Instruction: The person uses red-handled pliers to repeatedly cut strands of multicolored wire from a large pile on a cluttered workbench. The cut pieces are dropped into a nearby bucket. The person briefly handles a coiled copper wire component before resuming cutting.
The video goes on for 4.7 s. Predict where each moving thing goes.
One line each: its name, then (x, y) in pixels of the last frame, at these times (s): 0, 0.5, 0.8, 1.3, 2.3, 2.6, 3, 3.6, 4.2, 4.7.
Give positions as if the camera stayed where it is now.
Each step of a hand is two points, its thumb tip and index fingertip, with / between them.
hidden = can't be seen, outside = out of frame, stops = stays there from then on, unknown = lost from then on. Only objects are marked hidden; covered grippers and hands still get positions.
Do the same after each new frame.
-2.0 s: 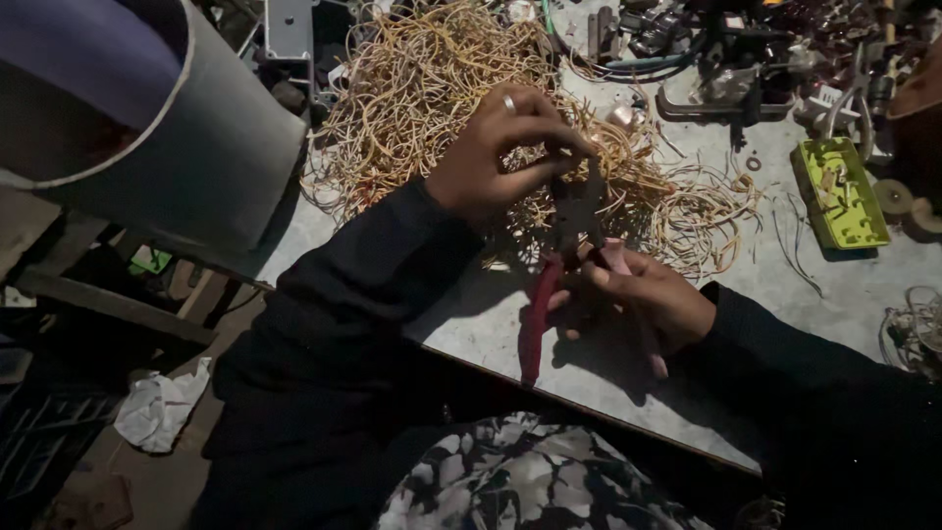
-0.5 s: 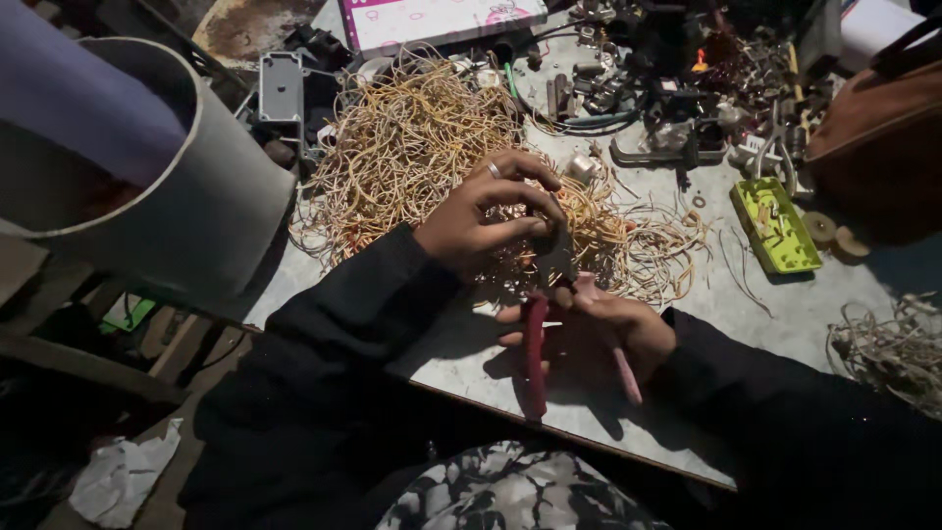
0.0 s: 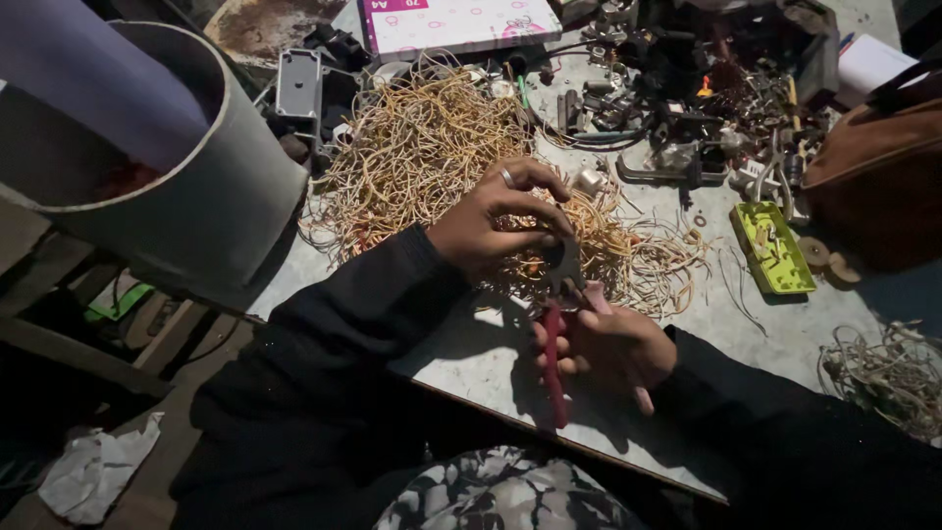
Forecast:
small coiled bundle of yellow wires: (596, 240) (600, 245) (605, 250) (578, 239) (576, 229) (595, 234) (597, 241) stops
left hand: (553, 250)/(566, 232) (550, 227)/(561, 215) (553, 245)/(565, 237) (538, 246)/(552, 236) (552, 237)/(560, 221) (551, 246)/(564, 231) (550, 250)/(560, 234) (543, 237)/(556, 230) (548, 248)/(562, 239) (548, 235)/(563, 227)
right hand: (586, 311)/(544, 304) (588, 351)/(532, 292) (595, 351)/(540, 275) (579, 306)/(556, 291) (568, 304)/(562, 304) (574, 311)/(545, 303) (593, 292)/(556, 301) (597, 322)/(527, 289) (601, 320)/(539, 286) (601, 318)/(541, 293)

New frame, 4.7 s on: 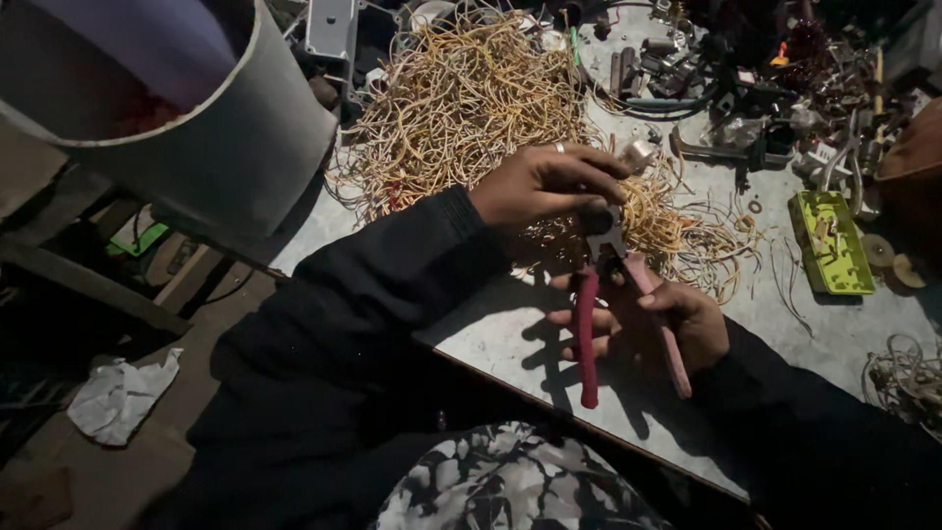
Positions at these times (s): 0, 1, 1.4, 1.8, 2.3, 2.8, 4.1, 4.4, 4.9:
red-handled pliers: (611, 274) (618, 299) (605, 283) (604, 269) (591, 299) (567, 330) (584, 308) (582, 308) (580, 301)
small coiled bundle of yellow wires: (648, 222) (649, 228) (635, 217) (635, 217) (651, 214) (634, 200) (640, 193) stops
left hand: (598, 204)/(617, 197) (617, 224)/(629, 216) (521, 134)/(505, 114) (123, 63)/(107, 17) (597, 216)/(641, 204) (596, 196)/(616, 167) (572, 205)/(600, 185) (595, 179)/(588, 167) (590, 175)/(595, 160)
right hand: (650, 303)/(581, 266) (604, 296)/(595, 314) (591, 294)/(583, 294) (591, 287)/(580, 293) (578, 326)/(548, 317) (573, 360)/(547, 355) (588, 324)/(560, 319) stops

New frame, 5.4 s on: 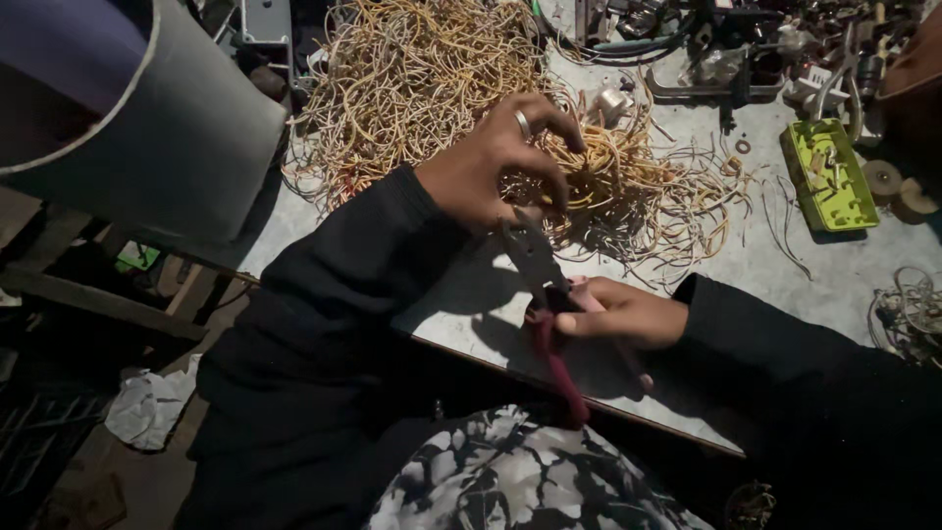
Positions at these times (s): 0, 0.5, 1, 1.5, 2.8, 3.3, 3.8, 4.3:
red-handled pliers: (556, 302) (555, 303) (560, 283) (570, 264) (556, 262) (554, 281) (568, 258) (576, 258)
left hand: (542, 228)/(557, 211) (541, 183)/(552, 186) (567, 186)/(567, 190) (542, 125)/(554, 102) (547, 129)/(551, 111) (537, 115)/(544, 107) (555, 163)/(571, 145) (561, 197)/(583, 184)
right hand: (564, 324)/(541, 329) (563, 324)/(536, 324) (564, 300)/(540, 299) (574, 280)/(540, 279) (566, 270)/(532, 274) (569, 301)/(538, 289) (580, 274)/(538, 268) (585, 268)/(541, 259)

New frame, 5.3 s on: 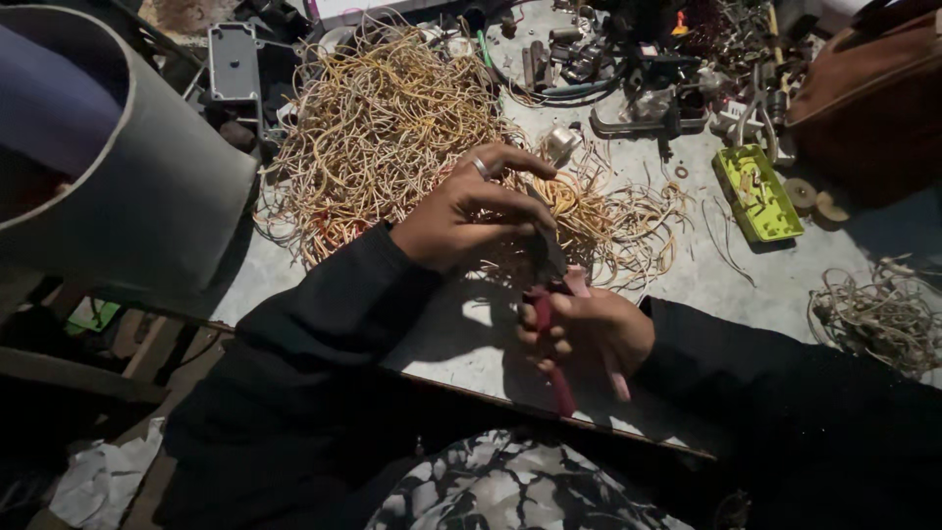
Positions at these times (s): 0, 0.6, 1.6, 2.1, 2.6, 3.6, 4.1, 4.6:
red-handled pliers: (558, 291) (544, 297) (536, 337) (563, 288) (555, 352) (548, 314) (549, 279) (549, 273)
small coiled bundle of yellow wires: (571, 216) (568, 225) (586, 170) (556, 181) (559, 187) (555, 182) (558, 178) (564, 179)
left hand: (530, 236)/(545, 228) (338, 138)/(327, 124) (547, 211)/(576, 169) (497, 144)/(523, 110) (537, 269)/(574, 236) (502, 169)/(506, 139) (496, 161)/(503, 139) (502, 161)/(514, 152)
right hand: (559, 298)/(535, 303) (529, 311)/(512, 311) (536, 366)/(502, 365) (564, 308)/(521, 305) (563, 383)/(522, 366) (550, 337)/(511, 333) (547, 286)/(501, 283) (549, 282)/(506, 280)

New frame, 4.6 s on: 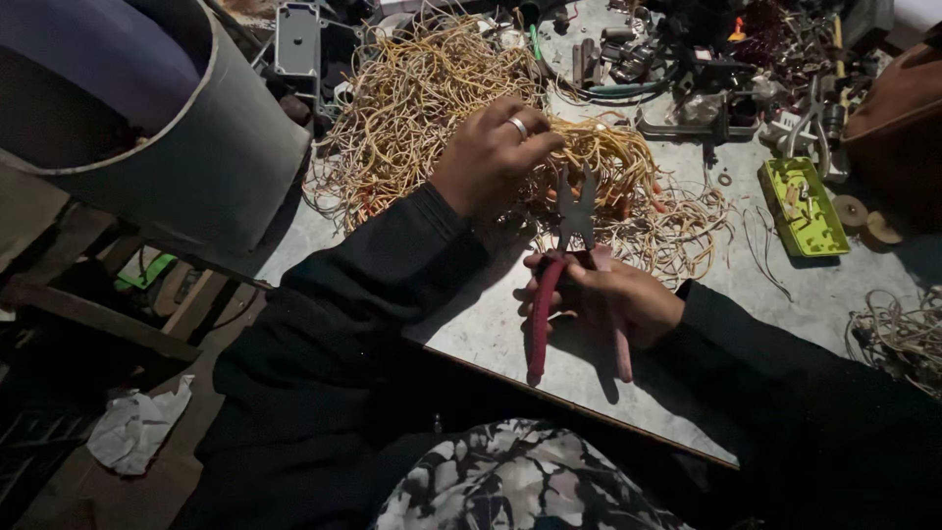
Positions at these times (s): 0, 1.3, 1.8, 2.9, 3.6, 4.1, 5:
red-handled pliers: (575, 261) (575, 267) (580, 265) (551, 279) (534, 312) (558, 272) (570, 262)
small coiled bundle of yellow wires: (601, 169) (623, 180) (624, 175) (572, 175) (593, 164) (602, 162) (602, 159)
left hand: (540, 145)/(554, 137) (570, 210)/(587, 199) (568, 212)/(585, 200) (183, 84)/(144, 48) (541, 194)/(547, 183) (549, 149)/(558, 134) (556, 210)/(563, 194)
right hand: (575, 268)/(532, 265) (580, 275)/(538, 257) (581, 267)/(560, 273) (542, 288)/(518, 286) (538, 335)/(506, 333) (568, 277)/(517, 283) (572, 255)/(534, 264)

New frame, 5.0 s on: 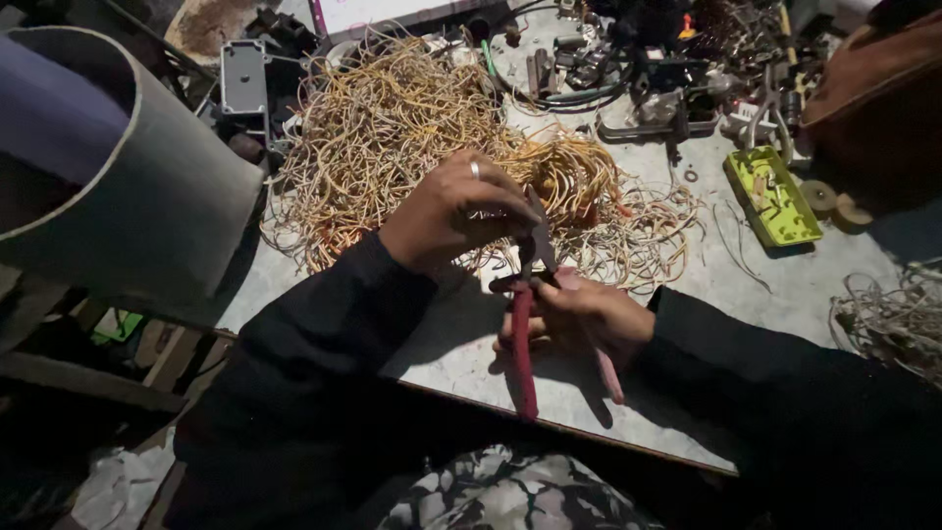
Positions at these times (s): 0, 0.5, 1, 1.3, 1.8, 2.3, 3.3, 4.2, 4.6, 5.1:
red-handled pliers: (545, 289) (547, 283) (553, 296) (554, 290) (546, 304) (539, 313) (551, 280) (565, 274) (566, 281) (567, 285)
small coiled bundle of yellow wires: (568, 180) (558, 174) (549, 182) (555, 202) (555, 202) (569, 183) (583, 178) (576, 173) (564, 173) (550, 186)
left hand: (526, 237)/(531, 221) (522, 230)/(527, 216) (519, 236)/(523, 215) (466, 178)/(458, 165) (274, 131)/(258, 100) (533, 207)/(546, 199) (542, 224)/(551, 205) (541, 221)/(550, 199) (545, 225)/(549, 205) (541, 216)/(545, 199)
right hand: (545, 282)/(509, 292) (549, 296)/(513, 299) (533, 308)/(539, 319) (541, 294)/(535, 300) (537, 321)/(519, 328) (541, 334)/(506, 326) (557, 284)/(509, 276) (574, 296)/(528, 286) (560, 299)/(546, 305) (547, 297)/(544, 305)

